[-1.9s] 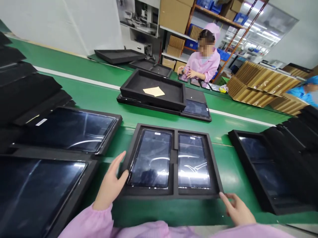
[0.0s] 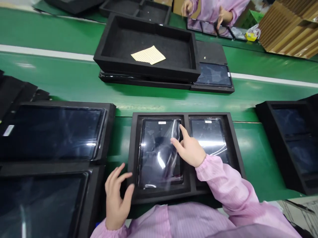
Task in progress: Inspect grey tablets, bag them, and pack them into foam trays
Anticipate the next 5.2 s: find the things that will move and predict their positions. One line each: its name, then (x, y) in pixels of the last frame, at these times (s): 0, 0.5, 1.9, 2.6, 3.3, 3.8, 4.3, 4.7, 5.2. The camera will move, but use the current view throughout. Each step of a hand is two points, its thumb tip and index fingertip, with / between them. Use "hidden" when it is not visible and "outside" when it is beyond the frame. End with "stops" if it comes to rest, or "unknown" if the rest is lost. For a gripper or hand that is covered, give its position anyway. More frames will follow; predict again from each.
clear plastic film with white label: (162, 153) (137, 193) hidden (162, 148) (161, 152) stops
clear plastic film with white label: (210, 142) (210, 142) (210, 142) (210, 142) (210, 142) (207, 147) (224, 189) (230, 189) (192, 142)
left hand: (130, 183)/(131, 175) (139, 176)/(126, 160) (139, 172)/(125, 160) (164, 162)/(170, 154) (194, 160)/(191, 145) (190, 162)/(185, 144) stops
right hand: (170, 140)/(179, 125) (145, 227)/(150, 226) unknown

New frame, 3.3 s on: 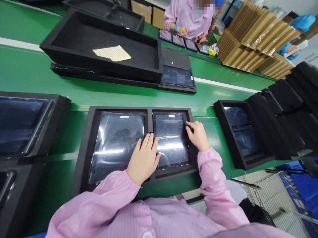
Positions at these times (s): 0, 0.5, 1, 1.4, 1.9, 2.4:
clear plastic film with white label: (171, 140) (171, 140) (176, 172) (173, 167) (158, 137) (169, 140)
left hand: (155, 152)/(155, 139) (155, 155)/(151, 139) (155, 156)/(149, 140) stops
right hand: (186, 127)/(183, 123) (180, 119)/(177, 120) (213, 198)/(220, 214) (203, 160)/(201, 171) (175, 114)/(175, 107) (192, 136)/(189, 133)

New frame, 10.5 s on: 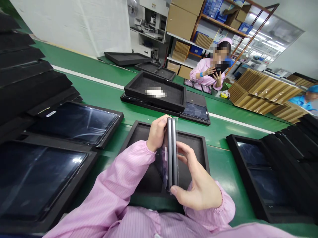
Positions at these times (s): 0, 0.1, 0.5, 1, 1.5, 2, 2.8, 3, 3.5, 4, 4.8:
pair of grey tablets: (171, 155) (171, 154) (171, 156) (173, 170) (174, 171) (174, 172) (174, 175) (176, 178) (163, 166) (152, 149) (153, 144)
left hand: (167, 116)/(169, 127) (166, 115)/(168, 127) (167, 117)/(169, 128) (171, 127)/(172, 138) (171, 129)/(173, 139) (172, 130)/(173, 139) (173, 133)/(175, 142) (168, 135)/(177, 141) (158, 119)/(161, 129) (146, 104)/(152, 114) (146, 102)/(154, 111)
right hand: (173, 187)/(174, 145) (173, 187)/(173, 144) (173, 188)/(174, 146) (173, 181)/(175, 152) (177, 183)/(175, 154) (177, 179)/(175, 152) (171, 184)/(175, 152) (167, 177)/(176, 147) (156, 202)/(162, 147) (156, 193)/(152, 150) (162, 169)/(150, 149)

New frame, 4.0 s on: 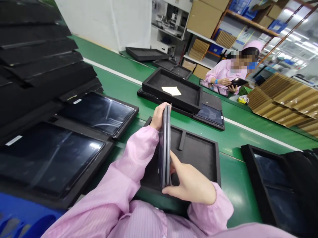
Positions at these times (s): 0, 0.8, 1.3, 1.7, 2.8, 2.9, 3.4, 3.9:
pair of grey tablets: (165, 148) (167, 143) (168, 142) (168, 142) (170, 146) (170, 146) (171, 149) (173, 154)
left hand: (165, 101)/(168, 112) (164, 100)/(170, 110) (163, 100)/(169, 110) (164, 100)/(169, 110) (168, 101)/(172, 112) (169, 102)/(172, 112) (171, 106)/(175, 114) (174, 109)/(178, 118)
right hand: (166, 193)/(164, 149) (175, 171)/(164, 147) (178, 172)/(164, 149) (177, 175)/(165, 148) (174, 185)/(166, 154) (175, 185)/(166, 155) (173, 183)/(168, 164) (173, 184)/(168, 164)

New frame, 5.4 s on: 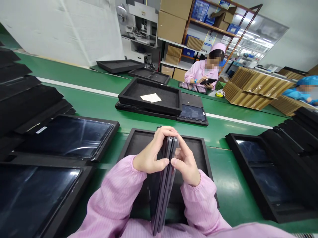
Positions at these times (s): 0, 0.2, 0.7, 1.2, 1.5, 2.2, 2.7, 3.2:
left hand: (171, 163)/(175, 137) (170, 168)/(176, 137) (172, 167)/(178, 141) (177, 160)/(180, 146) (178, 159)/(180, 146) (173, 162)/(179, 143) (169, 151)/(178, 139) (170, 150)/(178, 136)
right hand: (168, 158)/(167, 130) (166, 166)/(168, 130) (169, 160)/(169, 135) (176, 159)/(177, 144) (174, 159)/(177, 144) (173, 163)/(176, 141) (176, 156)/(174, 137) (174, 156)/(173, 134)

